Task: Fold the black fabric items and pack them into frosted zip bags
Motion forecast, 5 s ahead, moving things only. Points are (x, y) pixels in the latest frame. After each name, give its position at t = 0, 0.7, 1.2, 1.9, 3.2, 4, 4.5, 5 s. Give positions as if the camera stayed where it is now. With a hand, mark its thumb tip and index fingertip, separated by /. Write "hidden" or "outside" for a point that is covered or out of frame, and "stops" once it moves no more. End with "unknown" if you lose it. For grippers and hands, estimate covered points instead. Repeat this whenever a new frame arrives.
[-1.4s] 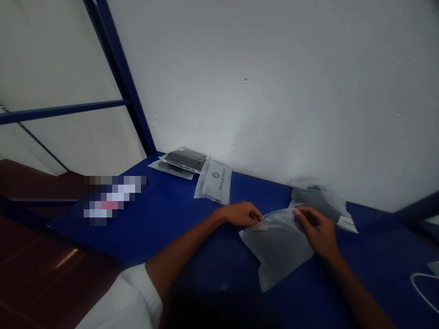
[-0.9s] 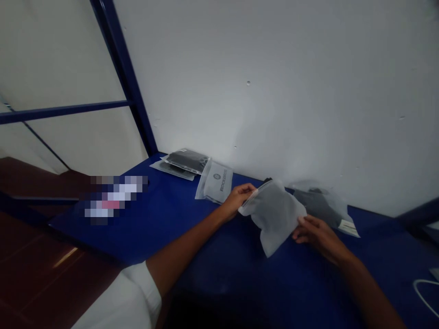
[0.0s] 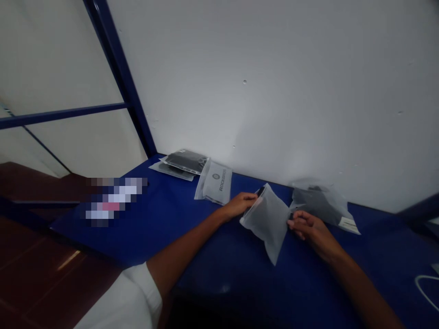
frosted zip bag: (269, 221) (284, 210) (338, 195) stops
black fabric item: (268, 217) (268, 191) (255, 180) (270, 230) (275, 248) (292, 239) (284, 237) (265, 239)
left hand: (264, 202)/(263, 207) (255, 185)/(252, 190) (240, 176)/(243, 177) (272, 224)/(271, 188) (245, 224)/(240, 213) (275, 245)/(286, 227) (271, 222)/(264, 214) (262, 213)/(264, 211)
right hand: (287, 222)/(292, 220) (303, 208)/(305, 222) (333, 199)/(315, 214) (276, 227)/(279, 205) (309, 251)/(304, 241) (307, 224)/(306, 220) (303, 224)/(301, 220) (284, 239)/(272, 228)

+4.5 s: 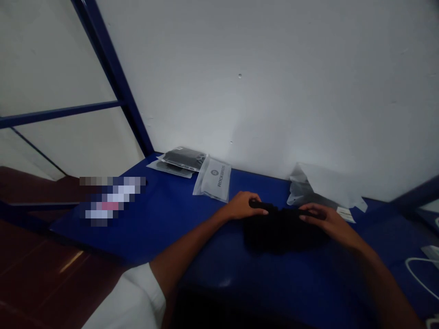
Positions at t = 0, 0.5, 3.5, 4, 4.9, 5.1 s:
frosted zip bag: (332, 186) (332, 186) (332, 186) (273, 196) (263, 199) (258, 194)
black fabric item: (283, 228) (264, 231) (281, 229) (277, 239) (275, 257) (280, 256)
left hand: (270, 214)/(263, 207) (261, 206)/(263, 204) (235, 187)/(242, 189) (249, 197)/(243, 194) (249, 195)/(246, 190) (245, 192)/(245, 191)
right hand: (301, 215)/(298, 212) (282, 230)/(271, 220) (288, 232)/(287, 208) (284, 243)/(280, 225) (283, 257)/(274, 234) (292, 265)/(274, 231)

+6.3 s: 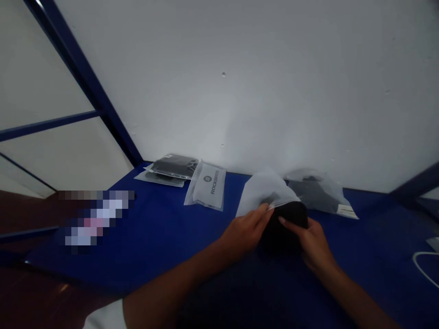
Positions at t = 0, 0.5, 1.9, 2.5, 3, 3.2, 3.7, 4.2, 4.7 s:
frosted zip bag: (265, 192) (261, 193) (267, 190) (269, 217) (289, 203) (291, 202) (285, 211) (275, 202) (276, 210)
black fabric item: (283, 227) (286, 219) (276, 212) (267, 219) (284, 207) (291, 202) (288, 207) (278, 204) (280, 210)
left hand: (261, 225)/(276, 208) (271, 234)/(282, 215) (270, 235)/(261, 228) (281, 261)/(279, 265) (271, 225)/(260, 229) (273, 223)/(262, 223) (280, 247)/(281, 254) (275, 235)/(270, 237) (276, 247)/(272, 246)
right hand: (280, 218)/(280, 212) (279, 218)/(281, 214) (277, 228)/(275, 206) (272, 237)/(275, 245) unknown

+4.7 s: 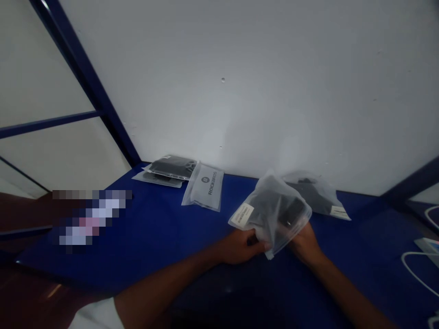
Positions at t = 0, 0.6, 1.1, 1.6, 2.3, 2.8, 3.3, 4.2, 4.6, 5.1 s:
frosted zip bag: (272, 211) (262, 210) (258, 205) (258, 203) (257, 202) (263, 194) (255, 201) (250, 204) (247, 206) (246, 207)
black fabric item: (276, 210) (265, 210) (261, 205) (262, 203) (260, 202) (266, 195) (258, 200) (253, 204) (251, 206) (249, 206)
left hand: (271, 246)/(268, 247) (272, 237)/(267, 242) (266, 225)/(262, 231) (266, 224)/(265, 231) (265, 223)/(264, 229) (270, 226)/(264, 234) (264, 223)/(260, 233) (268, 228)/(264, 239) (267, 228)/(263, 243) (266, 226)/(263, 246)
right hand: (274, 226)/(276, 206) (273, 214)/(272, 220) (272, 223)/(263, 245) (263, 222)/(265, 240) (261, 226)/(264, 232) (278, 210)/(280, 217) (263, 220)/(263, 228) (265, 219)/(268, 234) (266, 217)/(269, 232) (267, 227)/(265, 219)

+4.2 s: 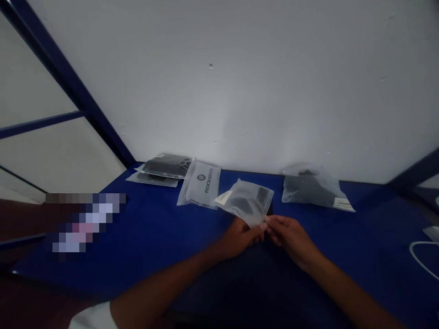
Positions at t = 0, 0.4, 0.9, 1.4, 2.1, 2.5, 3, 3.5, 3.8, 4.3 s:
frosted zip bag: (247, 201) (245, 203) (242, 204) (246, 212) (270, 245) (278, 275) (272, 285) (272, 282) stops
black fabric item: (250, 201) (248, 203) (246, 204) (250, 211) (270, 255) (280, 285) (276, 294) (275, 292) stops
left hand: (266, 226)/(264, 237) (266, 226)/(262, 241) (264, 224)/(262, 244) (264, 227)/(275, 261) (255, 209)/(248, 226) (258, 212)/(246, 223) (264, 229)/(253, 240) (265, 231)/(257, 242) (265, 231)/(255, 241) (263, 226)/(257, 237)
right hand: (263, 216)/(267, 231) (264, 215)/(268, 229) (265, 225)/(263, 217) (270, 229)/(259, 223) (277, 213)/(274, 213) (271, 231)/(271, 235) (259, 247)/(260, 241) (261, 240)/(262, 238) (262, 246)/(262, 242) (265, 245)/(262, 240)

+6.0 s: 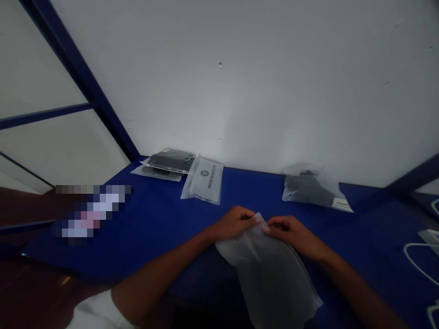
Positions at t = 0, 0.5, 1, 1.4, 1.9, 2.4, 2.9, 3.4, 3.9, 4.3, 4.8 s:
frosted zip bag: (271, 272) (271, 275) (272, 280) (273, 284) (274, 283) (274, 283) (274, 284) (272, 283) (269, 266) (262, 249) (252, 244)
black fabric item: (274, 281) (274, 284) (275, 289) (277, 293) (277, 292) (277, 293) (277, 294) (276, 292) (274, 276) (267, 257) (255, 247)
left hand: (264, 220)/(253, 232) (264, 223)/(252, 234) (267, 229)/(254, 239) (266, 231)/(254, 241) (266, 231)/(253, 241) (267, 232)/(255, 243) (267, 233)/(257, 243) (267, 232)/(254, 242) (260, 211)/(245, 222) (250, 199)/(241, 211) (242, 190)/(237, 205)
right hand: (264, 229)/(262, 235) (263, 231)/(262, 237) (261, 235)/(264, 243) (260, 238)/(262, 243) (260, 239)/(262, 244) (260, 240)/(261, 245) (260, 240)/(261, 245) (259, 239)/(261, 244) (267, 227)/(266, 234) (272, 215)/(266, 218) (260, 247)/(255, 223)

